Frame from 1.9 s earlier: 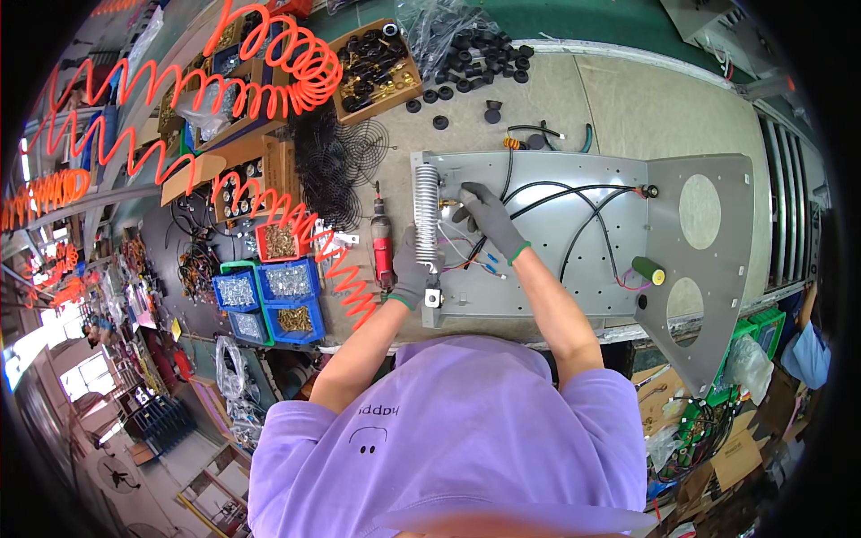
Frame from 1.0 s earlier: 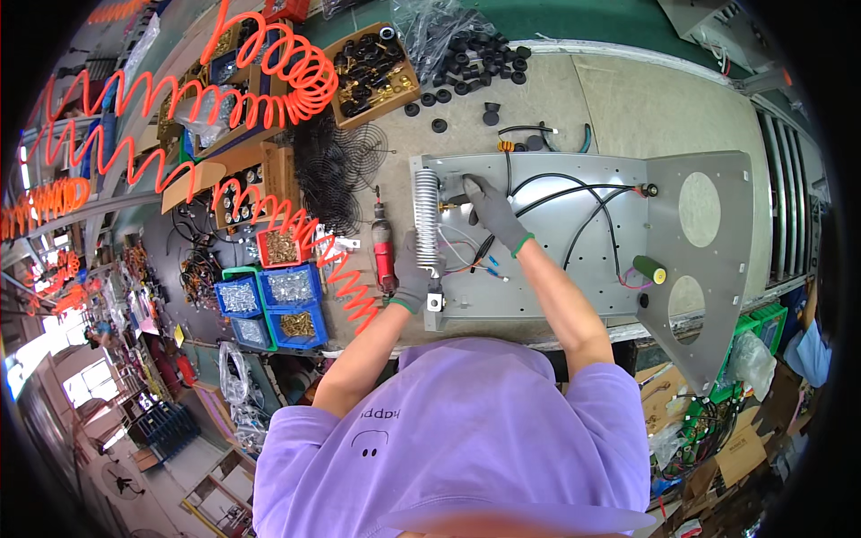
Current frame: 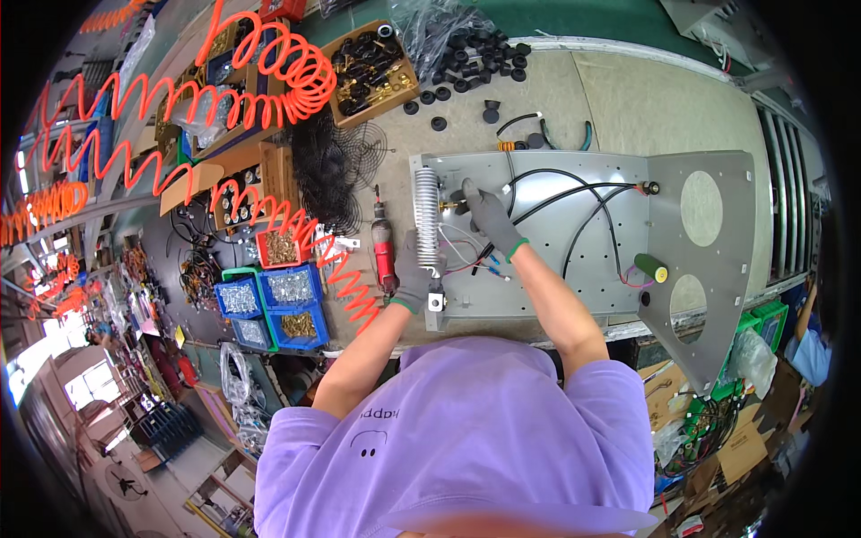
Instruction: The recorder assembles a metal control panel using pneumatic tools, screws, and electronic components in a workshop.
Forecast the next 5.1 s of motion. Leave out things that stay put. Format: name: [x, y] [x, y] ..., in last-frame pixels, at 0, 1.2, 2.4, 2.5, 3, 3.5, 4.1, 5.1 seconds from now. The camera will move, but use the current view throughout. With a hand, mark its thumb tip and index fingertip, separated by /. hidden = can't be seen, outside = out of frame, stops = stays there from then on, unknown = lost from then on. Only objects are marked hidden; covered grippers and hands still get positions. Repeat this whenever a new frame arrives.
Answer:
black hose with brass fittings: [565, 191] [565, 191] [562, 196] [565, 202] [622, 241] [557, 203] [557, 231] [555, 231]
black cable with orange ferrite ring: [511, 175] [511, 175] [515, 204] [526, 214] [544, 257] [496, 299] [514, 317] [514, 317]
left hand: [440, 252]/[429, 238] [435, 303]/[425, 287] [505, 247]/[496, 236] [507, 258]/[500, 248] [500, 284]/[482, 252] [543, 326]/[551, 302] [394, 239]/[384, 226] [435, 234]/[419, 207]
right hand: [459, 187]/[455, 213] [442, 198]/[445, 204] [539, 361]/[540, 343] [548, 324]/[550, 298] [595, 225]/[599, 200] [469, 198]/[466, 182] [474, 215]/[475, 212] [469, 216]/[470, 213]

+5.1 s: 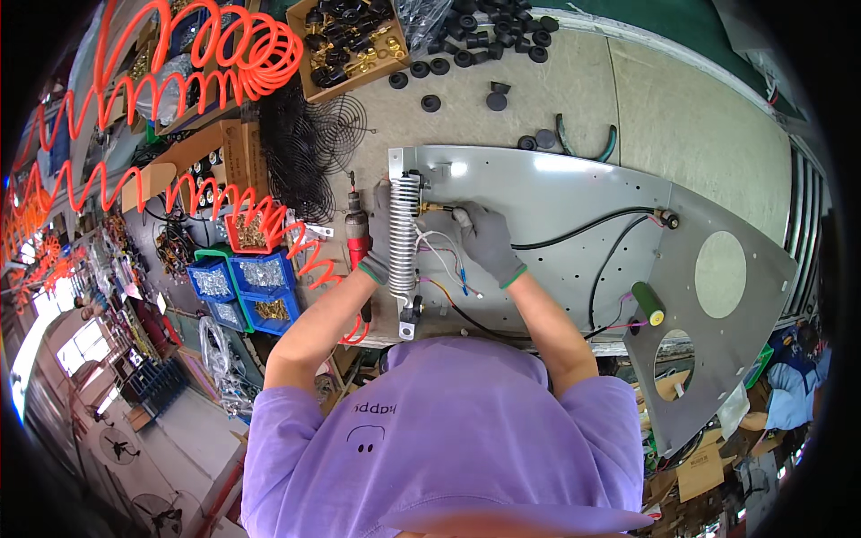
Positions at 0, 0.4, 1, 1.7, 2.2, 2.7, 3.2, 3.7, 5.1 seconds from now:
black hose with brass fittings: [552, 241] [549, 237] [547, 238] [548, 239] [553, 239] [564, 235] [574, 234] [579, 230] [548, 239]
left hand: [418, 221]/[403, 189] [424, 223]/[402, 184] [423, 227]/[398, 193] [426, 230]/[401, 195] [421, 224]/[398, 192] [484, 297]/[491, 287] [488, 217]/[494, 205] [486, 213]/[492, 204] [483, 209]/[497, 212]
right hand: [457, 213]/[459, 207] [454, 214]/[458, 212] [446, 211]/[453, 208] [454, 217]/[460, 212] [450, 210]/[457, 206] [456, 196]/[461, 195] [441, 198]/[442, 193] [452, 200]/[445, 187] [565, 138]/[608, 115]

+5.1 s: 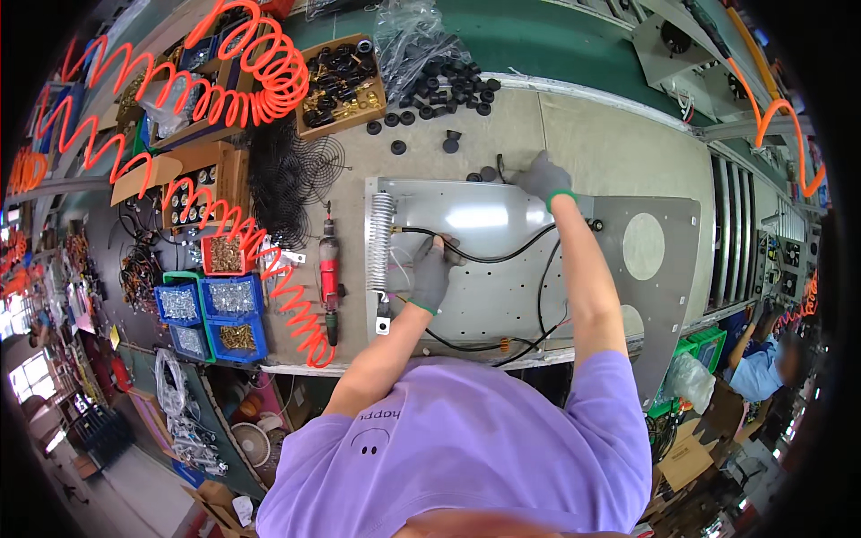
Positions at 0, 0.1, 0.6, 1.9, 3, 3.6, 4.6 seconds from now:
teal-handled pliers: [509, 175] [509, 175] [509, 175] [509, 175] [423, 179] [415, 180] [409, 250]
round black rubber cap: [488, 174] [488, 174] [473, 175] [427, 149] stops
left hand: [438, 237]/[450, 238] [438, 237]/[451, 240] [440, 241]/[453, 241] [438, 242]/[450, 242] [410, 234]/[418, 222] stops
right hand: [504, 174]/[538, 154] [491, 177]/[521, 149] [484, 170]/[494, 133] [478, 147]/[491, 117] [427, 137]/[423, 137] [401, 179]/[416, 165] [394, 228]/[406, 200]

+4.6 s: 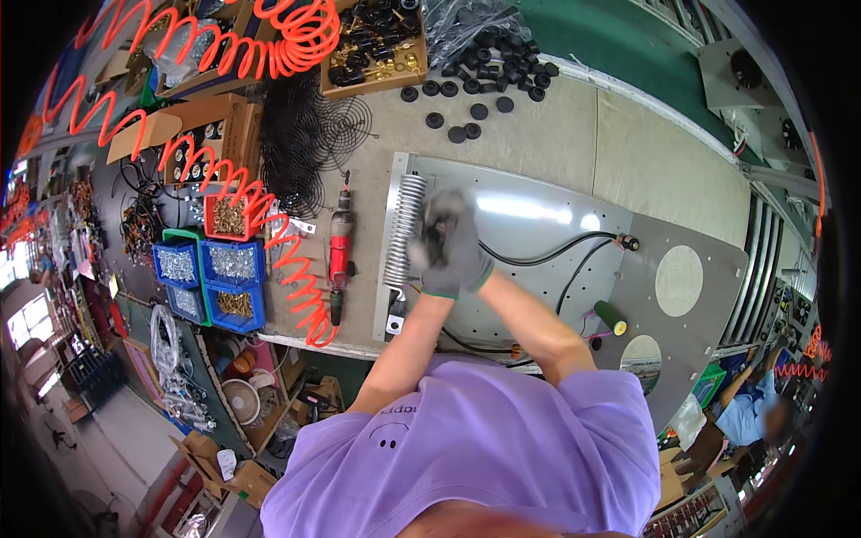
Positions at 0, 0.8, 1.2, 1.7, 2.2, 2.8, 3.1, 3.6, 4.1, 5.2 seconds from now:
gray bent metal panel chassis: [562, 269] [562, 269] [562, 269] [562, 269] [562, 269] [562, 269] [562, 269] [562, 269] [562, 269] [563, 310]
black hose with brass fittings: [527, 262] [527, 262] [527, 262] [532, 260] [507, 260] [535, 262] [509, 260] [505, 258] [526, 262] [537, 301]
teal-handled pliers: [435, 242] [440, 245] [438, 243] [450, 186] [450, 173] [453, 190] [450, 172] [452, 169] [433, 242] [504, 133]
left hand: [439, 215]/[442, 208] [431, 224]/[432, 216] [428, 219]/[431, 206] [432, 231]/[433, 222] [441, 222]/[443, 210] [440, 222]/[445, 210] [442, 221]/[443, 207] [443, 219]/[444, 211] [439, 207]/[443, 199] [372, 281]/[364, 269]
right hand: [421, 215]/[439, 184] [454, 194]/[446, 182] [440, 203]/[444, 191] [446, 175]/[450, 168] [445, 163]/[456, 152] [434, 189]/[445, 179] [446, 160]/[460, 147] [444, 149]/[452, 137] [415, 241]/[440, 211] [648, 367]/[651, 352]

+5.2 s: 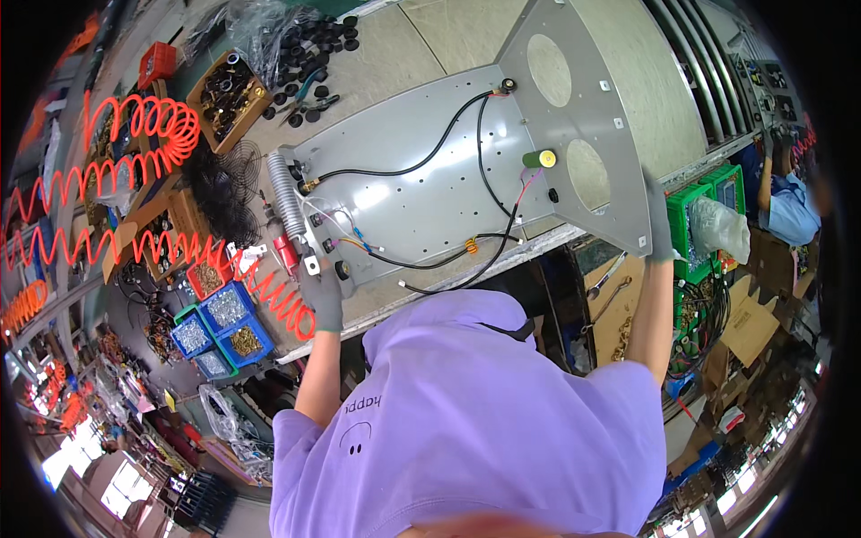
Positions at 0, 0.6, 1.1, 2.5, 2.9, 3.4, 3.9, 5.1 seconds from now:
gray bent metal panel chassis: [464, 175] [489, 210] [421, 238] [487, 323] stops
left hand: [322, 261]/[315, 256] [298, 214]/[302, 216] [345, 64]/[346, 54] [419, 366]/[413, 361] [505, 371]/[503, 368] [519, 432]/[521, 434] [523, 418]/[526, 419] [509, 378]/[509, 377]
right hand: [623, 183]/[618, 168] [661, 185]/[623, 172] [566, 323]/[543, 307] [487, 430]/[483, 428] [495, 423]/[490, 424] [513, 417]/[510, 410] [520, 418]/[525, 411] [524, 424]/[527, 421]

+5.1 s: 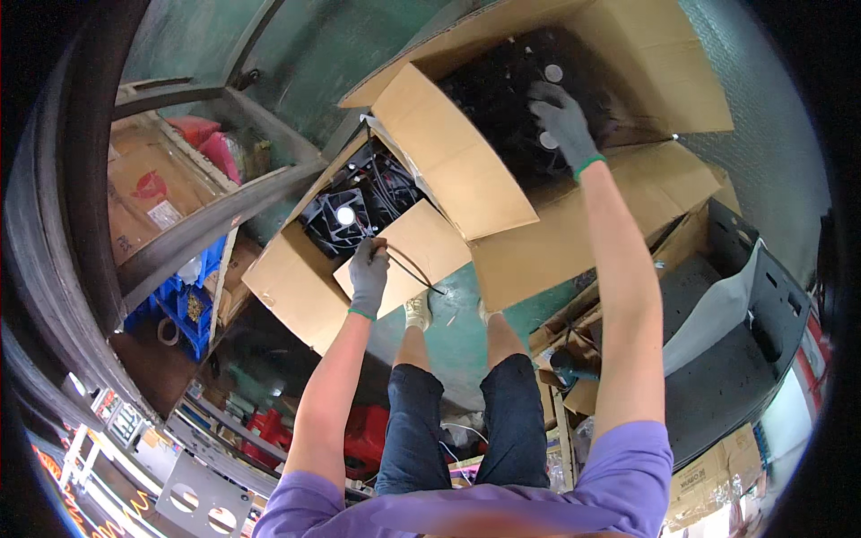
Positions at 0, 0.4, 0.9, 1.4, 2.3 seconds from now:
cardboard box of wired fans: [357, 226] [357, 226] [362, 227] [379, 228] [376, 232]
black square cooling fan: hidden [572, 149] [640, 154] [665, 277] [582, 340]
left hand: [381, 249]/[384, 242] [373, 238]/[369, 236] [375, 273]/[369, 278] [433, 288]/[427, 278] [409, 268]/[400, 248]
right hand: [533, 106]/[534, 86] [598, 166]/[604, 145] [676, 144]/[681, 136] [715, 302]/[729, 283] [634, 399]/[638, 382]

